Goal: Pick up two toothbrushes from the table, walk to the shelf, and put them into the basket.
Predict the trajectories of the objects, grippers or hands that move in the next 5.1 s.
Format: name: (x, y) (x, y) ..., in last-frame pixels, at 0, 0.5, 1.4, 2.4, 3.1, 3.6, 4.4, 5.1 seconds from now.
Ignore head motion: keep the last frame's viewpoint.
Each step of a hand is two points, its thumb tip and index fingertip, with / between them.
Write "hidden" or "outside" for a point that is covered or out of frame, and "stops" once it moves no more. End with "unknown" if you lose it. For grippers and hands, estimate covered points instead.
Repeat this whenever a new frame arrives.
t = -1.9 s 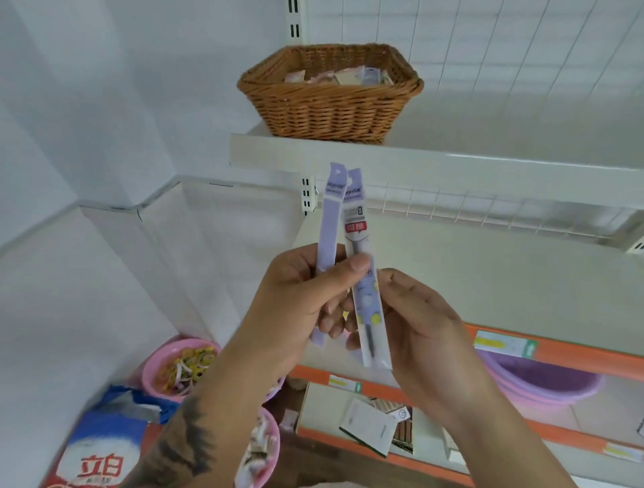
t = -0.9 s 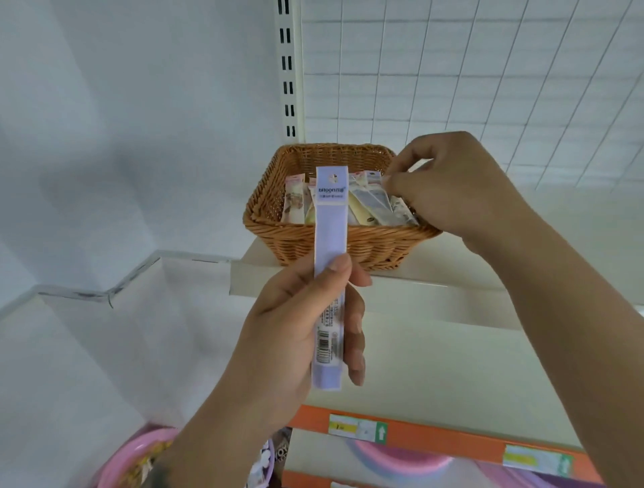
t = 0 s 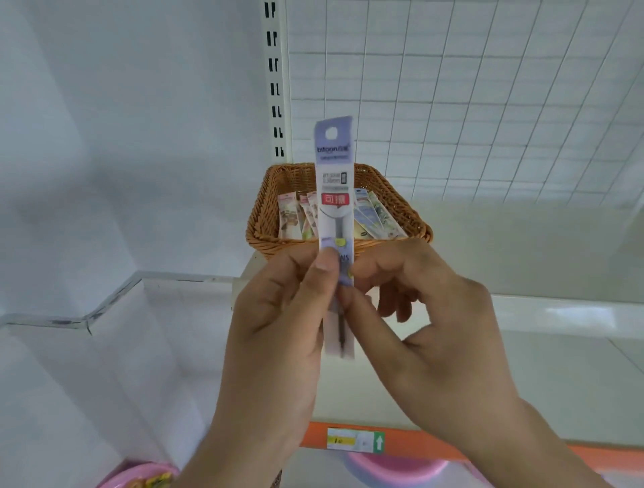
purple toothbrush packet: (337, 236) (318, 181) (307, 220) hidden hidden hidden hidden hidden
left hand: (326, 252)/(350, 258) (313, 352)/(286, 288) (299, 365)/(275, 313) unknown
right hand: (347, 292)/(356, 282) (328, 181)/(325, 180) (316, 382)/(314, 334) unknown

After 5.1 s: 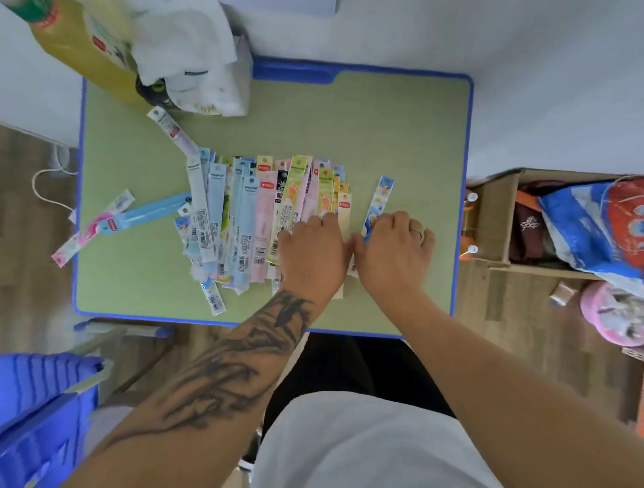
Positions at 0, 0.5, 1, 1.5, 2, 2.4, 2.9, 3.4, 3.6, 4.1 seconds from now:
cream toothbrush packet with red logo: (343, 219) (348, 222) (400, 278) (607, 457) outside outside outside outside outside hidden
blue and white cartoon toothbrush packet: (373, 214) (373, 218) (458, 290) outside outside outside outside outside outside hidden
left hand: (349, 236)/(325, 229) (346, 238)/(337, 240) (418, 273)/(406, 273) outside outside outside outside outside outside unknown
right hand: (362, 238)/(383, 232) (382, 246)/(386, 239) (452, 297)/(459, 307) outside outside outside outside outside outside unknown

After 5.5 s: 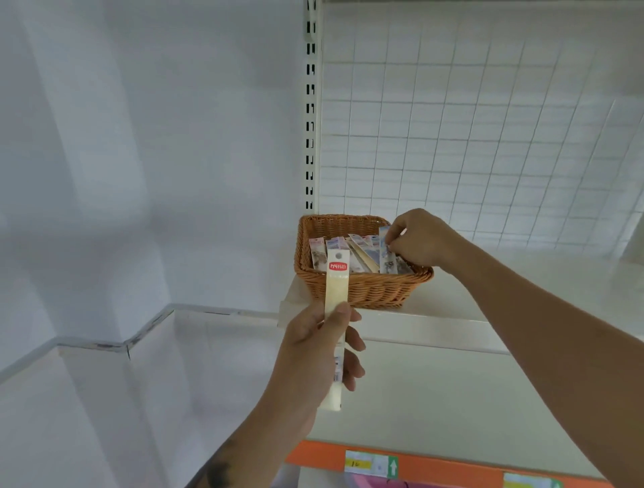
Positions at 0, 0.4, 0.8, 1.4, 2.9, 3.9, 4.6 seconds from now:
cream toothbrush packet with red logo: (335, 330) (330, 330) (349, 303) (365, 224) hidden hidden hidden
left hand: (344, 306)/(357, 319) (319, 298)/(360, 327) (339, 298)/(362, 302) (322, 355)/(311, 301) outside unknown
right hand: (398, 242)/(387, 247) (395, 250)/(387, 249) (362, 333)/(373, 306) (363, 225)/(367, 221) outside unknown

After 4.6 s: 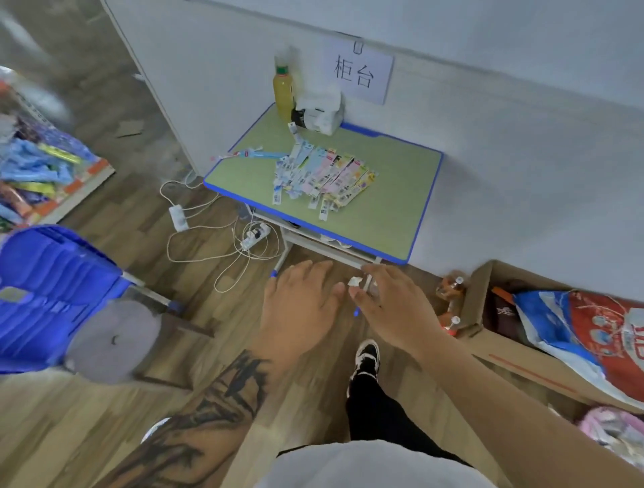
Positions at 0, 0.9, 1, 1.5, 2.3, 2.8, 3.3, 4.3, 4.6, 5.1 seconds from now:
green toothbrush packet with orange footprint: (328, 178) (328, 178) (328, 178) (338, 178) (345, 174) (403, 199) (532, 334) outside outside outside
yellow toothbrush packet with purple footprint: (355, 190) (355, 190) (355, 190) (357, 191) (364, 196) (415, 206) (573, 352) outside outside outside
left hand: (339, 283)/(328, 262) (355, 194)/(345, 191) (354, 194)/(344, 191) (338, 166)/(330, 170) (343, 161)/(338, 163) (404, 187)/(396, 175) (546, 333)/(557, 331) outside outside outside
right hand: (354, 285)/(364, 266) (364, 204)/(368, 201) (360, 202)/(366, 201) (352, 186)/(358, 196) (360, 192)/(361, 197) (410, 195)/(407, 207) (575, 341)/(560, 346) outside outside outside

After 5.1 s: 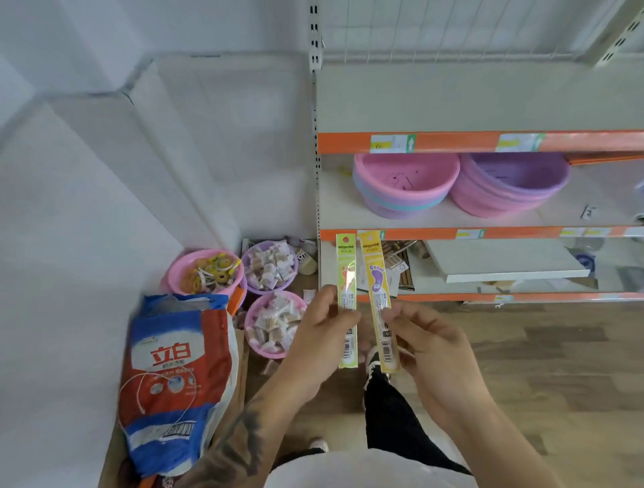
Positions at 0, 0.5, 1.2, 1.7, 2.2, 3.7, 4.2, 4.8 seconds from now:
green toothbrush packet with orange footprint: (347, 300) (408, 125) (396, 24) outside outside outside outside hidden
yellow toothbrush packet with purple footprint: (379, 301) (432, 117) (434, 30) outside outside hidden hidden hidden
left hand: (359, 311)/(363, 297) (439, 122)/(434, 132) (430, 34)/(421, 63) outside outside (367, 8)/outside (367, 17)/outside (302, 209)/(278, 212)
right hand: (387, 313)/(374, 315) (445, 130)/(434, 134) (432, 56)/(438, 38) outside outside outside outside (330, 199)/(317, 197)

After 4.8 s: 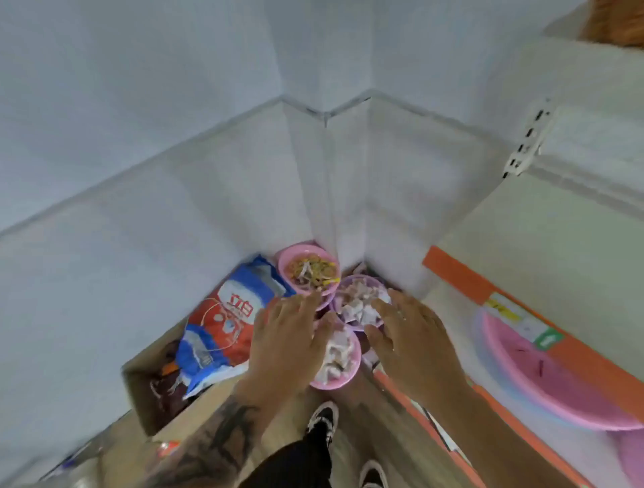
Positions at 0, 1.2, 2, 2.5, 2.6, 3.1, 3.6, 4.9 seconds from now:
left hand: (328, 312)/(322, 292) outside outside outside outside outside outside outside
right hand: (370, 324)/(373, 306) outside outside outside outside outside outside outside

